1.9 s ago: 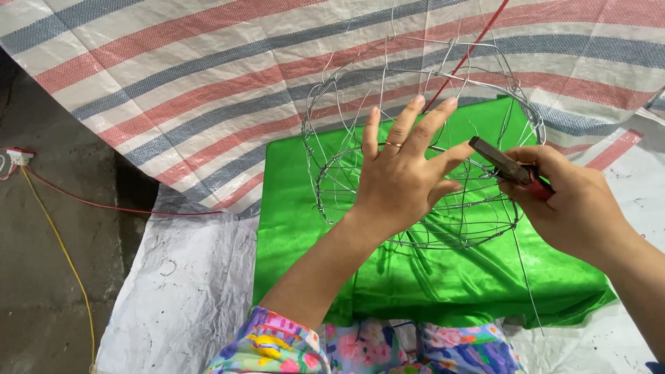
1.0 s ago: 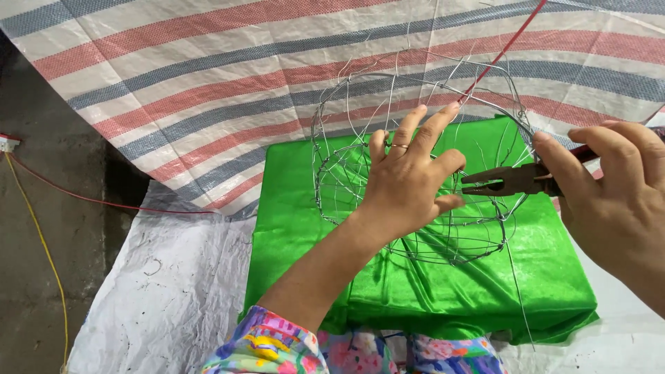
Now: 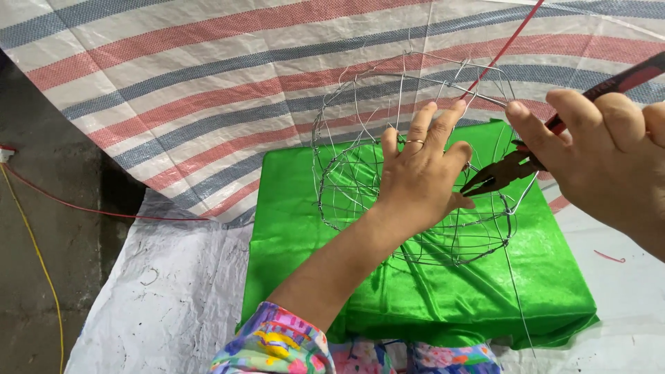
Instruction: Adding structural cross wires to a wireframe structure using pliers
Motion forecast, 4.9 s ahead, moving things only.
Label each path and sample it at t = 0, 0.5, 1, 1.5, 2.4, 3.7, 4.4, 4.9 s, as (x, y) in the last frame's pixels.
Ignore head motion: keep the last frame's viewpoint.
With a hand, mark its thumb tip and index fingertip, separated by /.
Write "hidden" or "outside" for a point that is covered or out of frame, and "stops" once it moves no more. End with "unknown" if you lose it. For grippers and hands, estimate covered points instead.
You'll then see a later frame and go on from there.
red and black pliers: (535, 156) (588, 187) (515, 180) (499, 178) (502, 184) (496, 184) (562, 253) (489, 256)
left hand: (467, 198)/(460, 159) (455, 190)/(470, 139) (406, 168)/(434, 140) (437, 172)/(446, 155) (443, 190)/(446, 165) (465, 199)/(476, 160) (468, 179)/(447, 186) (470, 170)/(448, 184)
right hand: (551, 110)/(515, 93) (560, 202)/(563, 188) (496, 190)/(493, 180) (492, 192)/(489, 178) (499, 194)/(486, 179) (489, 196)/(479, 180) (542, 276)/(512, 250) (481, 266)/(468, 272)

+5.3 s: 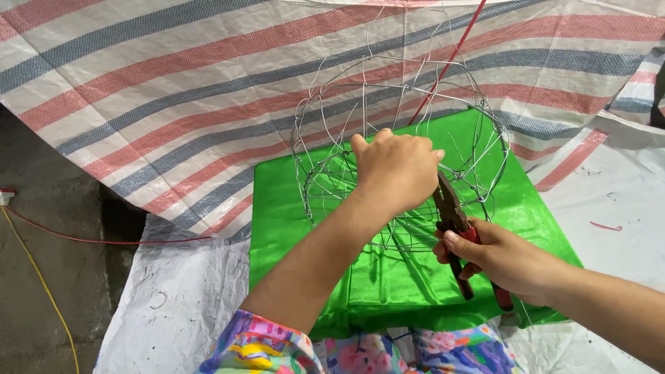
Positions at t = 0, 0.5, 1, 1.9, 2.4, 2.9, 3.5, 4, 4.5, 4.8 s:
red and black pliers: (460, 231) (460, 228) (504, 210) (526, 193) (538, 176) (514, 154) (500, 148) (494, 136) (482, 136) (489, 137)
left hand: (438, 156)/(420, 169) (440, 151)/(426, 168) (429, 179)/(429, 160) (446, 189)/(434, 175) (447, 186)/(428, 175) (443, 183)/(425, 173) (447, 178)/(422, 172) (445, 183)/(422, 176) (441, 186)/(419, 183) (439, 184)/(416, 182)
right hand: (450, 235)/(439, 245) (450, 230)/(444, 240) (487, 220)/(503, 246) (528, 212)/(565, 222) (563, 183)/(538, 131) (509, 131)/(493, 108) (503, 103)/(496, 96) (493, 105)/(482, 96) (485, 133)/(481, 108) (500, 129)/(501, 124)

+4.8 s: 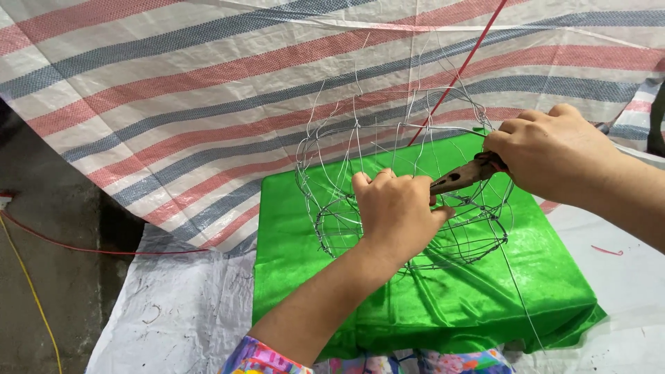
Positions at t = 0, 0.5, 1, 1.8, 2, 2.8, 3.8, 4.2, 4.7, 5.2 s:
red and black pliers: (495, 162) (493, 169) (534, 161) (516, 183) (513, 186) (509, 184) (512, 193) (510, 195) (507, 198) (513, 205)
left hand: (447, 206)/(425, 203) (450, 212)/(428, 201) (453, 216)/(423, 198) (429, 204)/(431, 203) (435, 201)/(429, 205) (433, 196)/(423, 202) (443, 211)/(428, 204) (438, 212)/(425, 205) (440, 214)/(424, 198) (447, 220)/(428, 201)
right hand: (505, 155)/(507, 150) (515, 166)/(516, 174) (542, 156)/(536, 161) (544, 177)/(530, 177) (541, 183)/(526, 174) (538, 185)/(516, 166) (529, 195)/(519, 150) (538, 197)/(532, 178) (529, 197)/(535, 192) (542, 204)/(546, 219)

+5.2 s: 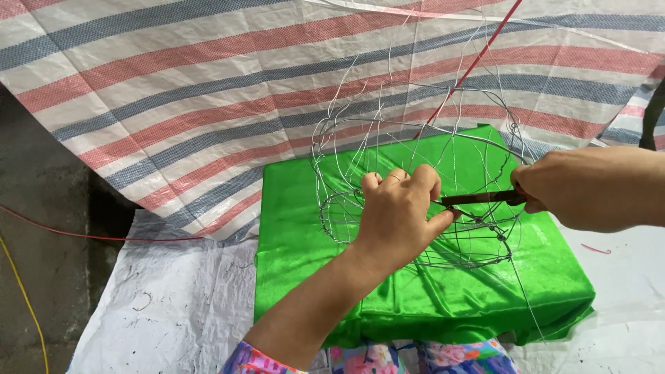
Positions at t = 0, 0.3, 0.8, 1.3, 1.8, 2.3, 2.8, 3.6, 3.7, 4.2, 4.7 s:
silver wireframe structure: (418, 177) (419, 178) (426, 174) (415, 177) (413, 197) (410, 200) (409, 200) (428, 200) (427, 201) (429, 201) (449, 229)
red and black pliers: (516, 196) (516, 195) (577, 261) (513, 287) (526, 292) (530, 291) (540, 285) (562, 289) (563, 290) (561, 293) (561, 340)
left hand: (451, 211)/(433, 191) (452, 220)/(434, 197) (438, 201)/(436, 191) (441, 218)/(446, 210) (450, 249)/(466, 228) (449, 256)/(465, 231) (453, 252)/(460, 246) (466, 256)/(475, 242) (464, 257)/(475, 242) (469, 264)/(479, 252) (486, 299)/(470, 312)
right hand: (545, 196)/(549, 211) (533, 208)/(552, 206) (572, 291)/(543, 277) (507, 300)/(490, 309) (518, 301)/(509, 313) (518, 302)/(528, 326) (527, 298)/(549, 329) (559, 321)/(580, 331) (565, 323)/(582, 343) (554, 309)/(590, 341) (547, 367)/outside

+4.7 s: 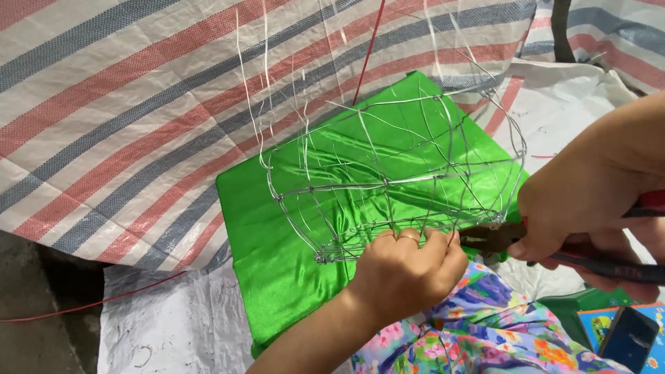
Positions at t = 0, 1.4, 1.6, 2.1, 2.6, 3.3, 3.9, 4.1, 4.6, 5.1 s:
silver wireframe structure: (393, 175) (378, 141) (377, 135) (377, 130) (376, 132) (375, 134) (372, 134) (372, 134) (368, 144) (373, 146)
red and black pliers: (522, 239) (413, 221) (405, 218) (405, 216) (404, 221) (405, 222) (404, 223) (407, 222) (460, 215) (498, 178)
left hand: (446, 228)/(435, 245) (392, 172)/(394, 162) (394, 170)/(398, 162) (399, 172)/(401, 165) (397, 172)/(400, 172) (398, 175)/(401, 172) (396, 180)/(401, 176) (394, 181)/(400, 174) (399, 186)/(406, 176) (406, 195)/(411, 184)
right hand: (517, 268)/(567, 280) (406, 235)/(391, 210) (395, 228)/(384, 208) (391, 224)/(383, 213) (389, 227)/(383, 218) (395, 234)/(385, 222) (392, 234)/(382, 227) (396, 233)/(387, 228) (451, 229)/(439, 226) (507, 197)/(534, 205)

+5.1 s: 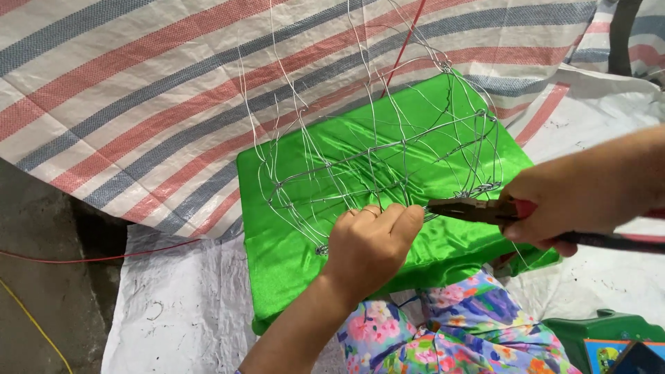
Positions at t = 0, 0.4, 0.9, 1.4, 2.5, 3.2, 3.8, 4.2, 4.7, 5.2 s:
silver wireframe structure: (379, 162) (376, 165) (378, 167) (383, 166) (348, 137) (353, 145) (355, 153) (351, 135) (351, 147) (344, 162)
red and black pliers: (509, 213) (503, 230) (469, 259) (498, 256) (465, 255) (477, 247) (503, 211) (475, 182) (452, 196) (439, 200)
left hand: (405, 216)/(411, 206) (392, 216)/(398, 210) (390, 224)/(405, 211) (394, 225)/(406, 218) (372, 185)/(325, 159) (360, 196)/(357, 186) (330, 206)/(354, 177) (321, 165)/(336, 142) (344, 196)/(356, 175) (356, 221)/(357, 208)
right hand: (516, 235)/(544, 249) (510, 261)/(522, 258) (464, 264)/(462, 286) (500, 274)/(512, 287) (465, 261)/(444, 255) (478, 254)/(458, 248) (496, 208)/(486, 206) (471, 197)/(474, 180) (458, 208)/(453, 184) (420, 170)/(413, 150)

